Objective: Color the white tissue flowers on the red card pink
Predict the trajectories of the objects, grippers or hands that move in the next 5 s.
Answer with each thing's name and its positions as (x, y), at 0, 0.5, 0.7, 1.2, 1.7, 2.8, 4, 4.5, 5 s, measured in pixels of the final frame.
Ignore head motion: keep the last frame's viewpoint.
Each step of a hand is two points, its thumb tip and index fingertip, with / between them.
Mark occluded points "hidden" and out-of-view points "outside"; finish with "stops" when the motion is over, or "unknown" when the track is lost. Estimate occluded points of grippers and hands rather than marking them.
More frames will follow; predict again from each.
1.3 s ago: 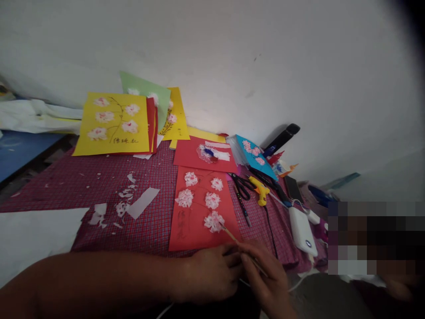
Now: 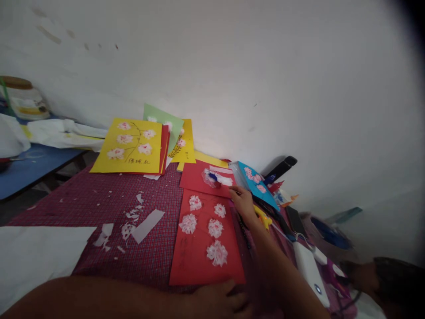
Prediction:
thin wooden swab stick: (229, 189) (231, 191) (234, 194) (239, 241) (239, 238) (235, 248) (231, 252) (232, 251) (233, 255)
left hand: outside/(250, 315) outside outside outside outside outside stops
right hand: (230, 190)/(228, 190) (232, 193)/(230, 192) (237, 196)/(234, 195) (243, 247)/(239, 243) (241, 244)/(237, 240) (240, 257)/(234, 253) (237, 261)/(230, 258) stops

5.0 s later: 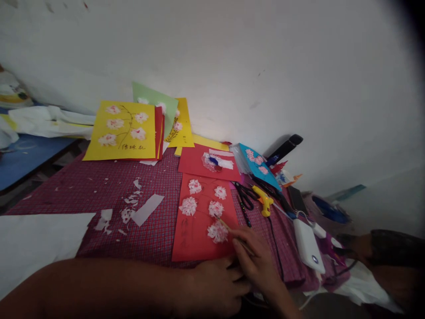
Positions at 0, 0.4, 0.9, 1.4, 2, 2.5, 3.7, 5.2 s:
thin wooden swab stick: (233, 233) (239, 233) (235, 231) (240, 230) (241, 226) (243, 228) (243, 229) (243, 206)
left hand: (234, 305)/(235, 302) (234, 304)/(236, 300) (238, 304)/(238, 298) (238, 304)/(238, 297) (239, 304)/(239, 297) (237, 304)/(237, 297) (236, 303)/(237, 297) (243, 290)/(249, 281)
right hand: (238, 241)/(230, 237) (244, 245)/(236, 239) (242, 242)/(234, 237) (244, 238)/(237, 234) (245, 236)/(239, 231) (248, 238)/(242, 234) (245, 232)/(242, 230) (245, 213)/(240, 211)

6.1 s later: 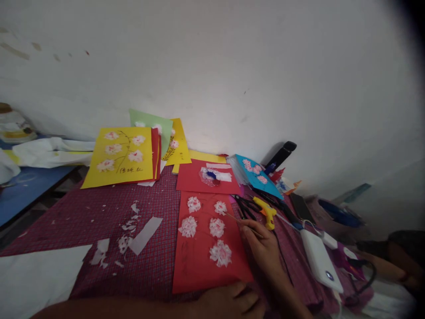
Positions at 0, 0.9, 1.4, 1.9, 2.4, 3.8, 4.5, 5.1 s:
thin wooden swab stick: (240, 222) (230, 191) (228, 188) (235, 197) (234, 218) (240, 225) (240, 218) (238, 206)
right hand: (243, 227)/(239, 225) (233, 191)/(228, 190) (229, 190)/(224, 189) (238, 201)/(233, 199) (237, 223)/(231, 220) (246, 231)/(240, 227) (244, 225)/(238, 223) (241, 211)/(236, 209)

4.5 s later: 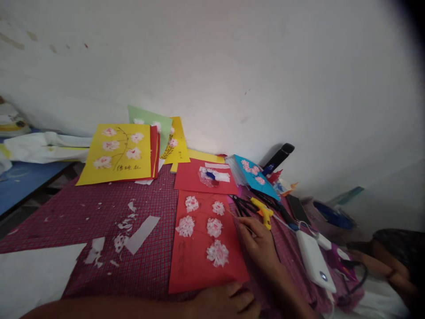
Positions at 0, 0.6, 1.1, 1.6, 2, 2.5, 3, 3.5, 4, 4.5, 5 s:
thin wooden swab stick: (238, 219) (236, 206) (227, 189) (229, 194) (239, 219) (238, 222) (238, 221) (234, 214) (235, 216) (232, 214) (232, 214)
right hand: (241, 226)/(236, 223) (239, 211)/(233, 209) (229, 191)/(225, 190) (233, 196)/(229, 195) (244, 225)/(238, 223) (241, 227)/(235, 225) (243, 228)/(237, 226) (236, 219)/(230, 217) (237, 220)/(231, 218) (233, 217)/(228, 216) (232, 217)/(226, 217)

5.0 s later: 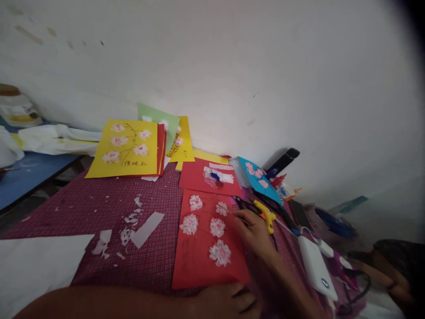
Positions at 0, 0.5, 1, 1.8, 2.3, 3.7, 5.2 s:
thin wooden swab stick: (236, 214) (235, 195) (231, 191) (239, 217) (234, 213) (239, 212) (243, 216)
right hand: (236, 217)/(230, 217) (236, 196)/(233, 195) (234, 193)/(231, 192) (242, 221)/(236, 221) (235, 216)/(229, 217) (242, 216)/(237, 215) (244, 220)/(239, 218)

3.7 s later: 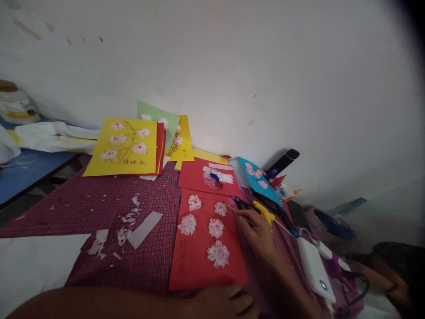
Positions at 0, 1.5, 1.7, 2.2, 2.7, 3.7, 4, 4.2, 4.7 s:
thin wooden swab stick: (238, 213) (242, 216) (241, 216) (241, 230) (240, 228) (236, 197) (231, 191) (232, 194) (244, 214)
right hand: (241, 217)/(235, 216) (243, 221)/(238, 219) (243, 220)/(238, 219) (246, 237)/(239, 235) (244, 235)/(238, 234) (238, 198)/(233, 196) (233, 193)/(229, 192) (234, 197)/(231, 195) (246, 218)/(241, 216)

